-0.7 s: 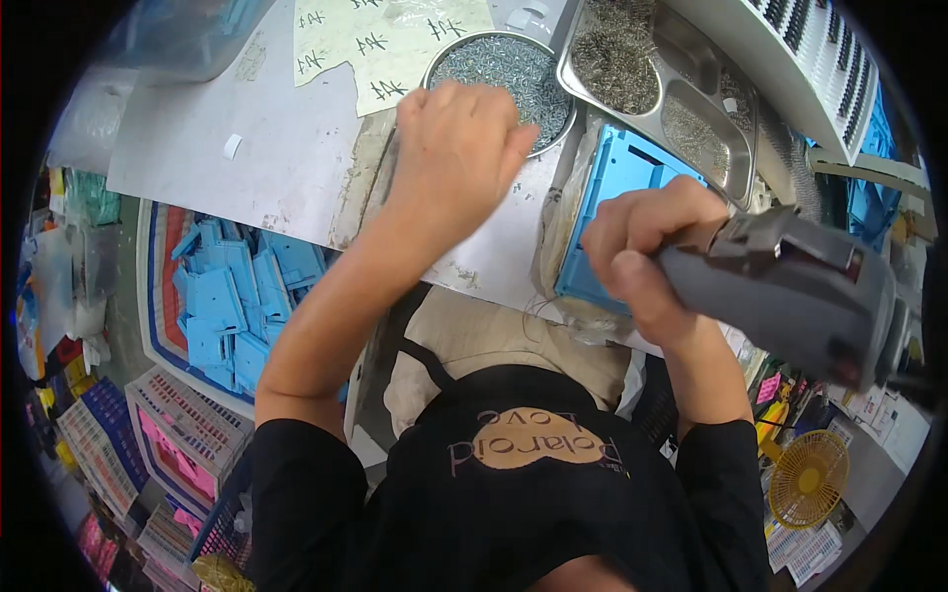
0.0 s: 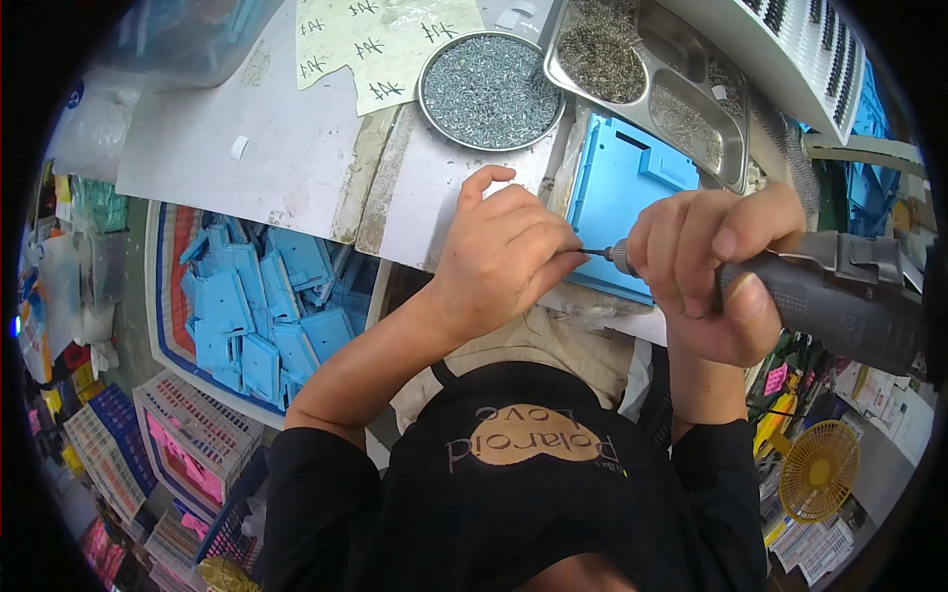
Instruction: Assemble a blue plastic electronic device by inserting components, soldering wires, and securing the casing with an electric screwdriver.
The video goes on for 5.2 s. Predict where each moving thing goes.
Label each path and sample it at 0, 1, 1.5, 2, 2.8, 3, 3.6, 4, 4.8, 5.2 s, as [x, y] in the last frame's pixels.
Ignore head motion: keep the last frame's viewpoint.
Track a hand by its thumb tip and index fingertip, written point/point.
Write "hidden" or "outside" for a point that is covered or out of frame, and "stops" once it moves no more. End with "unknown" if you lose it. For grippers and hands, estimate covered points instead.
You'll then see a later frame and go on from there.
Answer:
dark gray electric screwdriver: [800, 289] [851, 317] [843, 293] [894, 350] [868, 226] [870, 237] [868, 237] [860, 227] [816, 121] [816, 121]
closed blue plastic device: [625, 200] [625, 200] [625, 216] [677, 168] hidden hidden hidden hidden hidden hidden
left hand: [573, 261]/[569, 249] [608, 252]/[639, 220] [606, 248]/[630, 218] [583, 151]/[588, 108] unknown
right hand: [754, 299]/[734, 237] [813, 292]/[814, 237] [779, 248]/[778, 236] [882, 330]/[888, 291] [831, 202]/[828, 178] [841, 218]/[836, 193] [839, 214]/[836, 191] [826, 203]/[829, 184] [698, 211]/[650, 210] [664, 206]/[670, 226]

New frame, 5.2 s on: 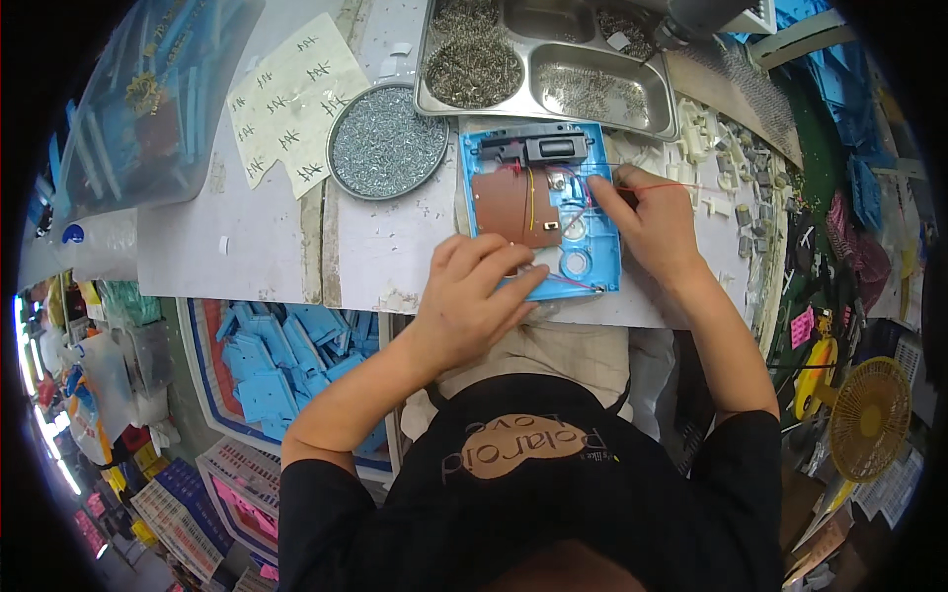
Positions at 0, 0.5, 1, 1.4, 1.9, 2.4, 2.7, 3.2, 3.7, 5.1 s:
left hand: [521, 311]/[542, 273] [544, 287]/[554, 227] [556, 268]/[567, 201] [507, 316]/[521, 302] [485, 351]/[491, 335] [479, 306]/[486, 289] [479, 310]/[489, 292] [478, 300]/[484, 284] [480, 300]/[487, 279] [617, 127]/[618, 107]
right hand: [591, 183]/[612, 201] [624, 186]/[618, 192] [601, 341]/[596, 327] [551, 316]/[544, 266] [498, 300]/[501, 277] [755, 47]/[752, 46] outside unknown

